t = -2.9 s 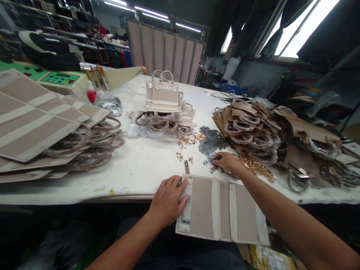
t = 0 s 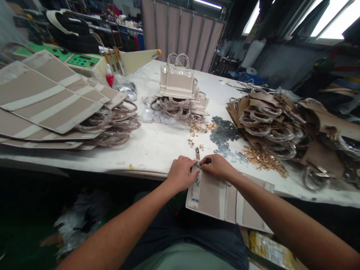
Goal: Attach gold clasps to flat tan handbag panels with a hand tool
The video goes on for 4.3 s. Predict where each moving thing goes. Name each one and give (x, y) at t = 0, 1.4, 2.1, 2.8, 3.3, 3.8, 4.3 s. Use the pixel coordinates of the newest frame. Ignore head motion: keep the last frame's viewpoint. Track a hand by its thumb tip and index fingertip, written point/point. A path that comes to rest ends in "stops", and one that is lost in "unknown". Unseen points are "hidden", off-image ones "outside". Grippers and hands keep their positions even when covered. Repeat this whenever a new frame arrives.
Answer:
tan handbag panel with handles: (228, 200) (230, 189) (229, 194) (229, 190) (227, 189) (233, 193) (212, 190)
metal hand tool: hidden (213, 155) (203, 149) (206, 152) (216, 151) (217, 155) hidden
left hand: (198, 171)/(198, 163) (199, 163)/(197, 165) stops
right hand: (204, 166)/(200, 167) (225, 139)/(226, 152) (192, 139)/(199, 154) (205, 139)/(210, 155) (215, 139)/(220, 154) (210, 146)/(216, 161) (219, 178)/(216, 175)

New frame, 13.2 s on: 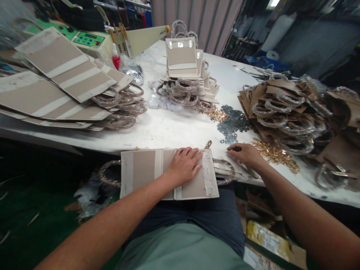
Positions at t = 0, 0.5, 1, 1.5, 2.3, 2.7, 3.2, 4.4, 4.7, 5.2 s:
metal hand tool: hidden hidden hidden hidden hidden hidden hidden (229, 149) (220, 146) (215, 141)
square metal backing plate: (228, 151) (207, 169) stops
narrow metal backing plate: hidden hidden hidden hidden (238, 150) (228, 151) (200, 154) (205, 151) (206, 150) hidden
left hand: (200, 165)/(202, 153) (201, 165)/(203, 154) (200, 165)/(203, 154) (200, 164)/(202, 153) (199, 163)/(202, 152) (200, 165)/(202, 152) (200, 165)/(200, 151) (202, 156)/(202, 155) (202, 155)/(202, 155) (200, 153)/(200, 149)
right hand: (229, 152)/(228, 151) (210, 170)/(205, 169) (209, 168)/(204, 169) (212, 163)/(210, 162) (239, 151)/(236, 152) (228, 152)/(227, 154) (206, 154)/(201, 155) (234, 132)/(233, 144) (233, 127)/(232, 141) (206, 133)/(211, 146)

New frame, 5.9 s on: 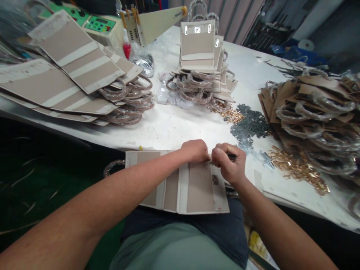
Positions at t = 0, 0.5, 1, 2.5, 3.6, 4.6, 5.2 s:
tan handbag panel with handles: (175, 182) (176, 184) (175, 185) (177, 179) (174, 180) (176, 181) (185, 198)
metal hand tool: (224, 157) (232, 154) (230, 154) (240, 171) (231, 176) (243, 182) hidden
left hand: (212, 159)/(204, 159) (210, 158)/(205, 160) (210, 157)/(205, 160) (207, 213)/(220, 187) (205, 214)/(218, 187) (206, 214)/(218, 188) (198, 206)/(204, 171)
right hand: (214, 148)/(220, 163) (226, 143)/(230, 159) (230, 142)/(234, 158) (242, 154)/(243, 168) (221, 161)/(224, 178) (236, 169)/(237, 185) (313, 238)/(298, 219)

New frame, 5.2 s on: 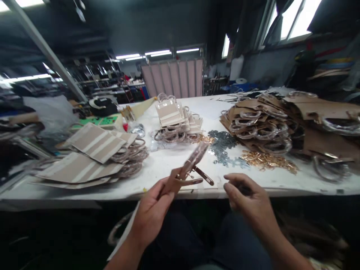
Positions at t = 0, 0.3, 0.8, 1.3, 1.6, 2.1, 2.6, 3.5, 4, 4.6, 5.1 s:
tan handbag panel with handles: (169, 191) (169, 225) (197, 190) (197, 192) (198, 189) (190, 218) (190, 211) (186, 193) (190, 205) (195, 221) (191, 211)
left hand: (174, 192)/(177, 176) (134, 202)/(137, 172) (174, 172)/(173, 160) (172, 167)/(181, 164) (177, 180)/(184, 172) (188, 194)/(192, 194) (194, 186)/(192, 192) (192, 211)/(199, 205) unknown
right hand: (226, 185)/(227, 182) (195, 178)/(202, 150) (224, 153)/(222, 168) (214, 158)/(211, 163) (215, 161)/(214, 168) (197, 177)/(201, 186) (192, 214)/(184, 222) unknown

